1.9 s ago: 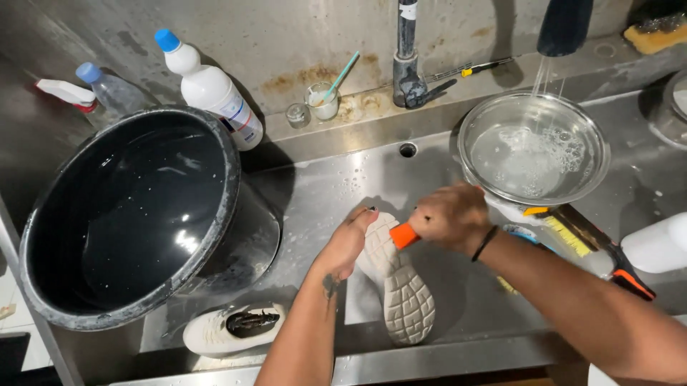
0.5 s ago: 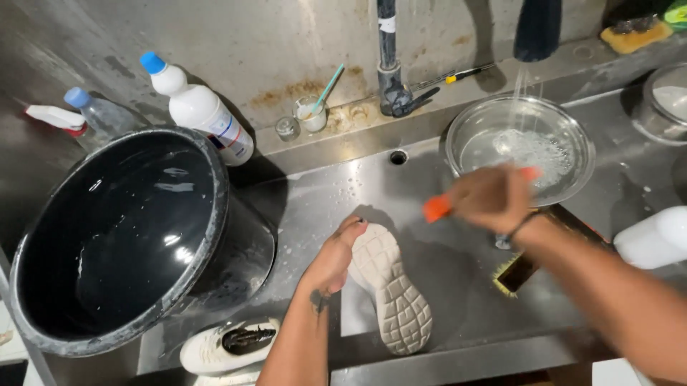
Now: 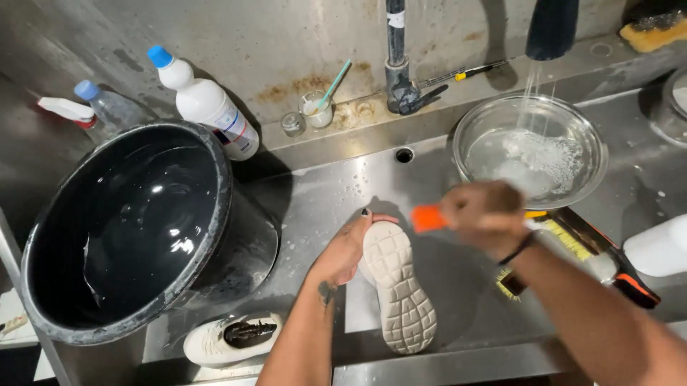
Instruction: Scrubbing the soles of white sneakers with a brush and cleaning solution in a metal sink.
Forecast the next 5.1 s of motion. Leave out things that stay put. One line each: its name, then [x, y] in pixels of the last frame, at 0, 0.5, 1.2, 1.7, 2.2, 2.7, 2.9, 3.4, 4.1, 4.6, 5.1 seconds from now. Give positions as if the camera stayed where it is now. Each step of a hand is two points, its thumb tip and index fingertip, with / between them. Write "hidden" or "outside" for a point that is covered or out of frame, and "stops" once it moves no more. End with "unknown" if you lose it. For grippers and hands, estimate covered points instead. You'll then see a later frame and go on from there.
wide-headed orange brush with black handle: [462, 211] [423, 225] [437, 210] [426, 213] [423, 214] [476, 240] [467, 269] [486, 266] stops
narrow black and orange brush: [634, 274] [634, 274] [634, 274] [634, 274] [634, 274] [634, 274] [634, 274] [634, 274] [622, 271] [575, 160] [485, 210]
left hand: [369, 208]/[395, 220] [370, 206]/[398, 216] [369, 207]/[393, 217] [370, 207]/[393, 217] [386, 224]/[396, 223] [370, 212]/[386, 218] [360, 205]/[383, 220] [379, 218]/[389, 223] [378, 212]/[394, 219] [378, 215]/[392, 223] [372, 207]/[387, 212]
right hand: [483, 186]/[484, 197] [413, 219]/[425, 237] [435, 205]/[443, 219] [412, 209]/[427, 226] [412, 208]/[427, 222] [467, 211]/[465, 245] [465, 265]/[458, 250] [633, 232]/[625, 235] [625, 260]/[625, 264] [573, 182]/[561, 158] [502, 219]/[485, 181]

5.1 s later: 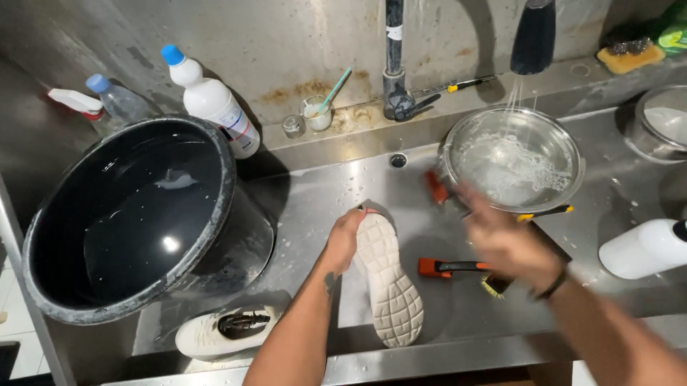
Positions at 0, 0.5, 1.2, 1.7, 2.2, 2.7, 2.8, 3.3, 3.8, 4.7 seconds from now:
white sneaker: [389, 279] [385, 281] [391, 278] [380, 281] [383, 280] [386, 279] [391, 278] [384, 269] [370, 233] [383, 178]
narrow black and orange brush: [462, 206] [396, 248] [394, 235] [396, 257] [386, 248] [401, 272] [406, 268] [540, 229] [582, 275] hidden
left hand: [362, 208]/[375, 213] [364, 217]/[370, 220] [363, 219]/[368, 229] [348, 222]/[361, 222] [357, 216]/[370, 217] [349, 216]/[360, 222] [356, 215]/[366, 219] [340, 206]/[356, 214] [322, 198]/[332, 197] [365, 164]/[360, 132]
right hand: [480, 219]/[465, 184] [403, 261]/[388, 229] [411, 254]/[385, 225] [411, 286]/[389, 249] [398, 263]/[377, 231] [419, 296]/[393, 262] [424, 287]/[397, 256] [556, 258]/[544, 220] [563, 245]/[561, 258] [509, 141]/[503, 147]

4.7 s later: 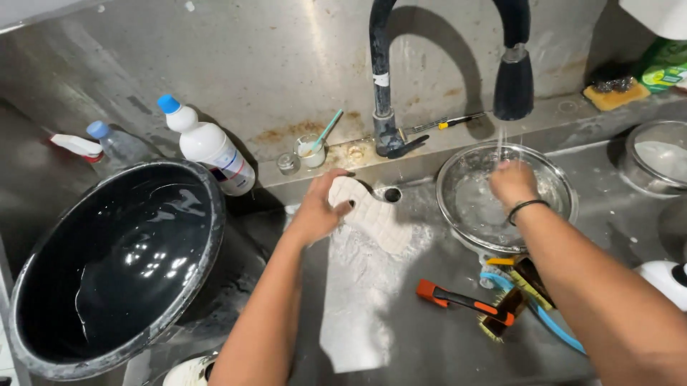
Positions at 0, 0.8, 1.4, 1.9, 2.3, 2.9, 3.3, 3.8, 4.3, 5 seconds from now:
white sneaker: [370, 216] [368, 262] [381, 292] [380, 285] [380, 291] [363, 292] [370, 288] [366, 290] [374, 311] [376, 317]
wide-headed orange brush with black handle: [465, 301] [465, 301] [465, 301] [465, 301] [479, 304] [509, 211] [494, 201] [366, 258] [394, 304] [395, 309]
left hand: [352, 202]/[347, 170] [343, 272]/[336, 223] [348, 297]/[355, 244] [351, 291]/[353, 241] [351, 301]/[351, 247] [341, 302]/[342, 246] [343, 281]/[338, 240] [315, 238]/[340, 241] [329, 249]/[353, 258] [331, 253]/[350, 257]
right hand: [498, 173]/[493, 178] [426, 251]/[432, 260] [435, 332]/[470, 327] [514, 344]/[509, 343] [502, 305]/[487, 302] [515, 225]/[503, 198] [494, 205]/[488, 189] [371, 261]/[354, 236] [390, 300]/[374, 269] [392, 305]/[375, 270]

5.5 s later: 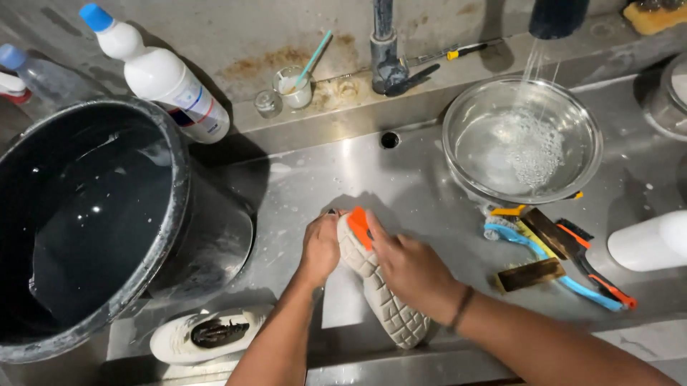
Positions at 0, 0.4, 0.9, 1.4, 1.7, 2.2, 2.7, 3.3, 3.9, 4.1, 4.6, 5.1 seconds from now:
white sneaker: [378, 283] [375, 278] [381, 278] [376, 277] [379, 274] [384, 279] [377, 266] [356, 234] [355, 237] [367, 238] [357, 232] [355, 231]
wide-headed orange brush with black handle: [384, 251] [401, 281] [389, 244] [397, 262] [403, 264] [396, 246] [524, 173] [382, 236] [366, 229] [399, 251] [390, 243] [389, 247]
left hand: [333, 215]/[349, 226] [327, 214]/[348, 216] [331, 215]/[353, 221] [328, 217]/[347, 225] [333, 217]/[345, 226] [344, 221]/[356, 224] [326, 209]/[348, 212] [302, 192]/[325, 197] [312, 196]/[335, 205] [314, 201]/[331, 205] [307, 198]/[326, 200] [303, 200]/[316, 201]
right hand: [386, 256]/[372, 220] [399, 286]/[386, 248] [394, 259]/[381, 224] [395, 271]/[387, 237] [404, 275]/[389, 239] [395, 262]/[385, 226] [518, 175]/[521, 168] [379, 244]/[362, 214] [363, 236]/[355, 215] [389, 255]/[373, 234] [393, 255]/[373, 237] [396, 256]/[374, 241]

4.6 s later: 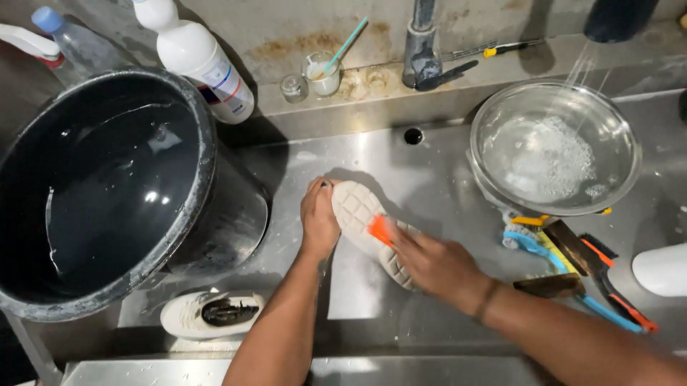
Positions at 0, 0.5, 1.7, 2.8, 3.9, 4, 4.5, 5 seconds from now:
white sneaker: [374, 234] [372, 232] [359, 223] [347, 257] [355, 247] [354, 250] [348, 242] [356, 246]
wide-headed orange brush with black handle: [407, 248] [405, 252] [399, 230] [387, 229] [414, 212] [420, 209] [404, 205] [437, 205]
left hand: [327, 194]/[345, 198] [322, 197]/[336, 198] [326, 192]/[329, 183] [353, 304]/[320, 272] [345, 296]/[317, 273] [342, 291]/[316, 271] [335, 283]/[316, 269] [329, 298]/[311, 254]
right hand: [409, 260]/[390, 241] [411, 262]/[390, 244] [397, 235]/[384, 212] [372, 224]/[378, 229] [401, 210]/[406, 216] [406, 206]/[406, 213] [393, 200]/[394, 206] [430, 186]/[430, 174]

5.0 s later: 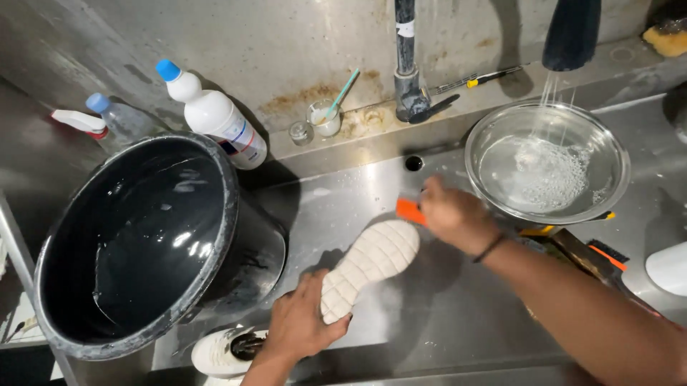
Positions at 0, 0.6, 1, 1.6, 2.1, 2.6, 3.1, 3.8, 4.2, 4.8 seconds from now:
white sneaker: [367, 266] [414, 251] [397, 259] [412, 268] [420, 267] [414, 262] [413, 258] [415, 266] [415, 272] [407, 287]
wide-headed orange brush with black handle: [440, 219] [431, 190] [558, 172] [411, 219] [409, 195] [416, 212] [429, 196] [436, 205] [440, 191] [497, 180]
left hand: [347, 319]/[326, 277] [418, 261]/[375, 211] [387, 248]/[362, 199] [409, 250]/[383, 212] [414, 247]/[388, 208] [411, 243]/[397, 216] [416, 246]/[381, 208] [358, 216]/[385, 196] [363, 221]/[393, 223] [366, 226]/[383, 226]
right hand: [430, 202]/[430, 191] [420, 204]/[423, 163] [532, 166]/[526, 162] [405, 201]/[409, 215] [397, 187]/[404, 193] [409, 205]/[418, 215] [412, 197]/[419, 204] [420, 201]/[430, 211] [421, 192]/[428, 200] [479, 181]/[486, 180]

